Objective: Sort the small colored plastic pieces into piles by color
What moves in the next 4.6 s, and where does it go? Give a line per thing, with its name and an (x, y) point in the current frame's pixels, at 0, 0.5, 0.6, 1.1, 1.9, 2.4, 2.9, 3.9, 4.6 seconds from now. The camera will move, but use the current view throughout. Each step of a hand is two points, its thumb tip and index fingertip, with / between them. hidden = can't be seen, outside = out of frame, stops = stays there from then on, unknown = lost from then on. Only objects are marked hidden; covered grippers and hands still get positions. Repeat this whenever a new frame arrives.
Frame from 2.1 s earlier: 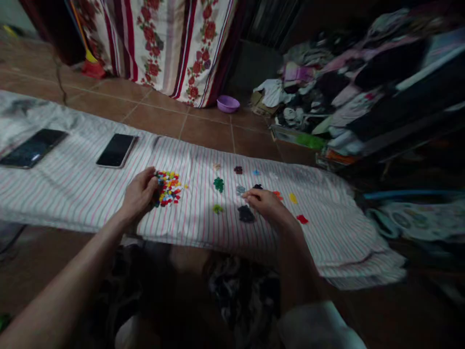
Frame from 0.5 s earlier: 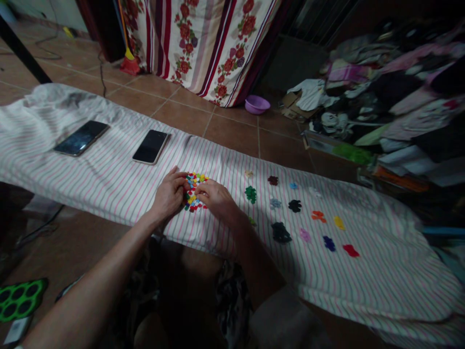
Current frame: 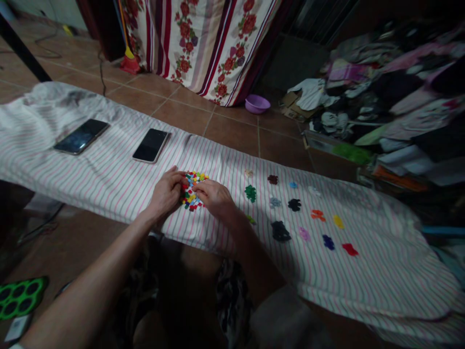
small dark gray plastic piece: hidden hidden hidden (197, 184) (217, 190) (272, 207) (279, 220) (276, 219) hidden
left hand: (178, 185)/(188, 187) (177, 185)/(185, 186) (177, 185)/(185, 185) (176, 184)/(186, 183) (179, 181)/(184, 172) (178, 182)/(184, 176) unknown
right hand: (197, 192)/(192, 192) (198, 193)/(193, 196) (197, 193)/(194, 196) (201, 186)/(196, 188) (221, 194)/(216, 192) (280, 213)/(272, 210) (288, 224)/(278, 222) (285, 222)/(272, 220) (284, 217)/(271, 218)

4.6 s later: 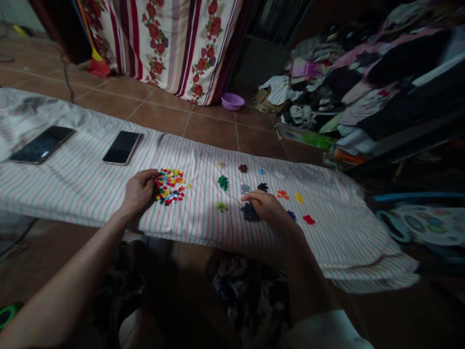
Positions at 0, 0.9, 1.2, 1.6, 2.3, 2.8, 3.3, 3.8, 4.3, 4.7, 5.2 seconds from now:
small dark gray plastic piece: hidden hidden (173, 188) (174, 186) (188, 186) (250, 199) (253, 206) (251, 206) hidden hidden hidden
left hand: (151, 180)/(160, 174) (140, 179)/(151, 178) (138, 185)/(150, 184) (142, 184)/(154, 182) (152, 181)/(150, 184) (152, 180)/(147, 181) (153, 177)/(147, 180) (149, 174)/(145, 176) (174, 181)/(170, 182) (201, 196)/(197, 200) (197, 196)/(194, 201)
right hand: (252, 199)/(242, 202) (179, 190)/(174, 192) (177, 189)/(173, 190) (176, 187)/(174, 190) (194, 188)/(189, 188) (258, 204)/(251, 201) (259, 209)/(252, 208) (258, 209)/(249, 207) (261, 208)/(251, 207) (245, 209)/(240, 207) (243, 204)/(241, 205)

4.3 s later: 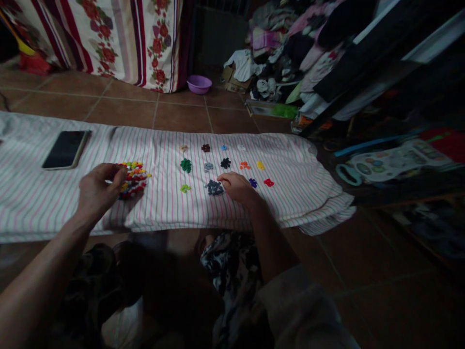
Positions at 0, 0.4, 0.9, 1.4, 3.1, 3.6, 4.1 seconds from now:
left hand: (125, 172)/(124, 174) (156, 181)/(156, 186) (149, 180)/(150, 187) unknown
right hand: (224, 181)/(216, 183) (210, 185)/(205, 184) (205, 180)/(204, 182) (179, 172)/(180, 169) (226, 183)/(218, 183) (180, 206)/(182, 205) (178, 209)/(174, 210)

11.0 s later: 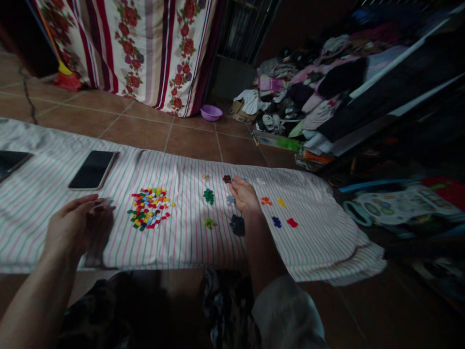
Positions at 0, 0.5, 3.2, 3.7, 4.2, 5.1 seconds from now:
right hand: (231, 183)/(233, 178) (233, 184)/(233, 175) (229, 179)/(234, 176) (230, 180)/(233, 178) (213, 177)/(215, 175) (154, 211)/(147, 210)

